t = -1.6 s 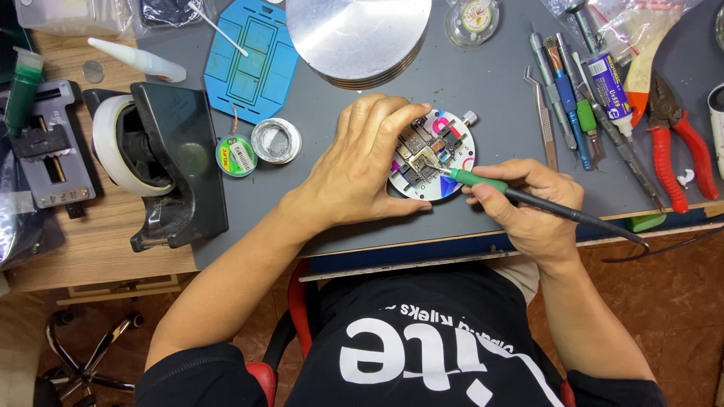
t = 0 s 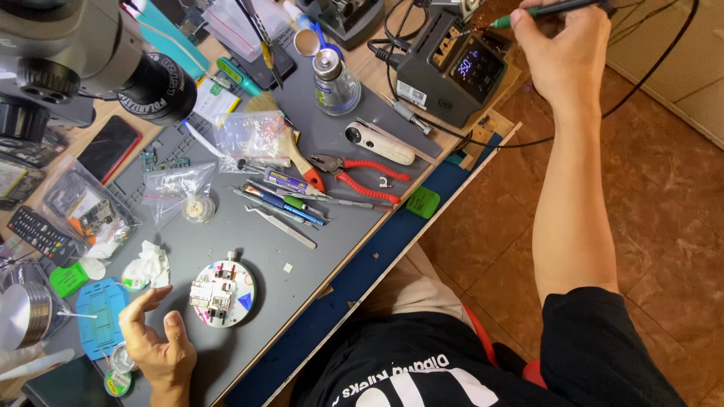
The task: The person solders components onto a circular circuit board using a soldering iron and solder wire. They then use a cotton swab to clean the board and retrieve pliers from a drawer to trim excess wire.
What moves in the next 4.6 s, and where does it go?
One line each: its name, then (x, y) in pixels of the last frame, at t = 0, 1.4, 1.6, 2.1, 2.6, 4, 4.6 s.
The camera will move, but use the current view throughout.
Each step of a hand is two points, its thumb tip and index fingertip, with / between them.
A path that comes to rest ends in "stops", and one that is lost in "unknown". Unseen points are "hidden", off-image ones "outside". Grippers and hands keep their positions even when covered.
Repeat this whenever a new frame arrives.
cotton swab: hidden hidden hidden hidden hidden (228, 299) (209, 311)
left hand: (169, 313)/(151, 293) (154, 319)/(142, 310) (152, 321)/(142, 314) (144, 328)/(137, 319) (157, 326)/(150, 316) (222, 343)/(168, 299) (233, 332)/(174, 289)

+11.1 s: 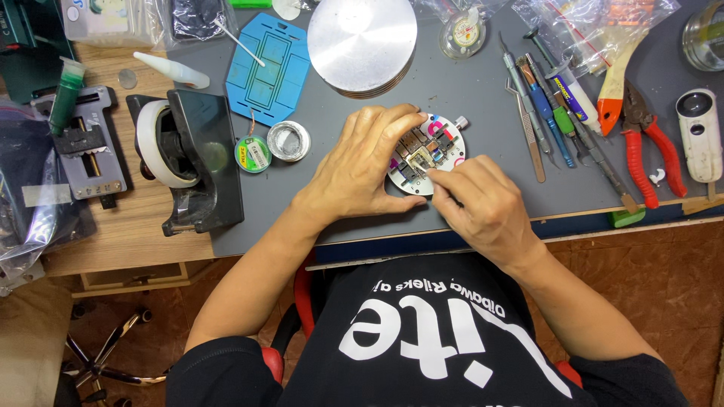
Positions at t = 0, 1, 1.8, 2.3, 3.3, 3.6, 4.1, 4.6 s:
round white holder with circuit board: (425, 154) (401, 102) (371, 106) (374, 107) (408, 118) (414, 127) (416, 149) (417, 147)
cotton swab: (424, 170) (476, 137) (387, 123) (382, 138) (411, 150) (458, 138) (531, 138) (499, 230)
left hand: (425, 200)/(423, 114) (416, 151)/(359, 120) (398, 143)/(324, 146) (399, 148)/(329, 149) (416, 166)/(366, 148) (422, 171)/(371, 140) (419, 195)/(383, 148) (418, 195)/(395, 142)
right hand: (437, 176)/(432, 177) (488, 142)/(487, 139) (407, 128)/(403, 127) (407, 129)/(399, 130) (435, 146)/(429, 149) (474, 141)/(472, 140) (545, 151)/(531, 148) (501, 254)/(492, 232)

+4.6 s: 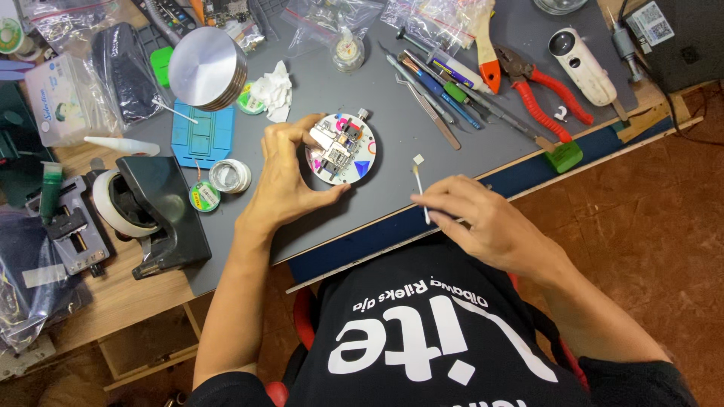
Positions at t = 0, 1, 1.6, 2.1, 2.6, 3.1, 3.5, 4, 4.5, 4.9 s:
small green spool of solder wick: (250, 99) (250, 99) (250, 99) (236, 103) (298, 158) (300, 187) (303, 188) (319, 191) (325, 195) (331, 206)
left hand: (351, 188)/(311, 147) (141, 166)/(138, 143) (202, 199)/(188, 168) (209, 183)/(200, 168) (280, 153)/(271, 146) (290, 160)/(294, 155) (312, 162)/(311, 156) (328, 165)/(328, 161) (340, 170)/(338, 164) (345, 182)/(344, 176)
right hand: (431, 216)/(415, 198) (406, 113)/(397, 108) (332, 128)/(325, 126) (234, 111)/(234, 98) (279, 162)/(292, 150) (464, 91)/(462, 81) (521, 101)/(521, 89) (519, 111)/(519, 98) (525, 129)/(532, 121) (486, 102)/(487, 93)

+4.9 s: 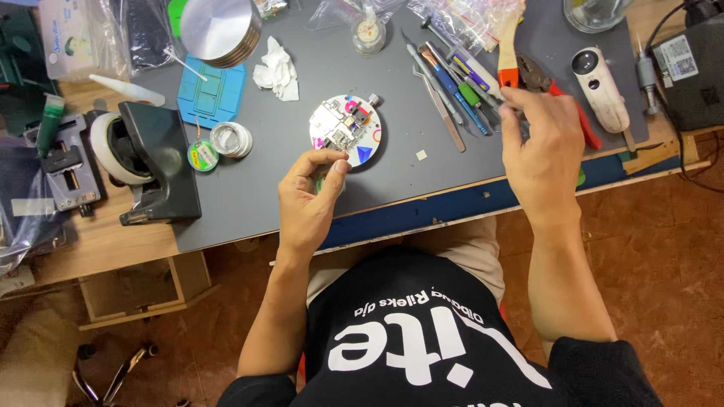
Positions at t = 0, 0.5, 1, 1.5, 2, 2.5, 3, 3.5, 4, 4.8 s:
small green spool of solder wick: (327, 185) (295, 139) (283, 131) stops
white tool drawer: hidden hidden hidden hidden hidden (203, 292) (175, 309) (175, 309) (175, 309) (179, 317)
blue-handled cutting pliers: hidden hidden hidden hidden hidden hidden hidden hidden (220, 275) (286, 213)
left hand: (344, 163)/(345, 157) (305, 131)/(308, 123) (255, 173)/(255, 166) (198, 270)/(189, 263) (201, 247)/(192, 240) (154, 382)/(156, 391) (208, 273)/(212, 263) (235, 236)/(232, 240) (231, 288)/(225, 285) (267, 343)/(244, 330)
right hand: (499, 107)/(501, 97) (440, 111)/(442, 104) (410, 114)/(405, 106) (235, 229)/(224, 227) (203, 276)/(196, 274) (224, 331)/(220, 320) (224, 339)/(220, 330) (236, 341)/(236, 329) (234, 328)/(238, 318) (303, 215)/(288, 223)

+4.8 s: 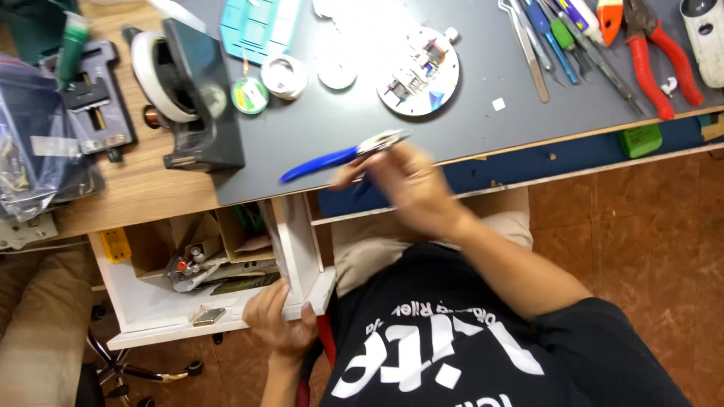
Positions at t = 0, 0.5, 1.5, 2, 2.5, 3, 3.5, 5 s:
small green spool of solder wick: (336, 70) (336, 70) (400, 76) (410, 83) (425, 80) (451, 93) (483, 151) (358, 129)
white tool drawer: (213, 275) (204, 237) hidden hidden hidden hidden hidden hidden
blue-handled cutting pliers: (351, 159) (603, 37) (484, 72) (484, 56) (496, 58) (521, 74) (607, 64) (612, 43)
left hand: (307, 305)/(283, 290) (313, 228)/(287, 215) (403, 34)/(407, 40) (443, 51)/(447, 48) (461, 57)/(465, 55) (495, 73)/(493, 71) (504, 118)/(504, 122) (365, 108)/(365, 95)
right hand: (373, 162)/(349, 173) (626, 25)/(596, 17) (480, 72)/(446, 36) (486, 53)/(446, 56) (494, 54)/(460, 60) (524, 79)/(501, 74) (573, 58)/(615, 20) (398, 120)/(416, 1)

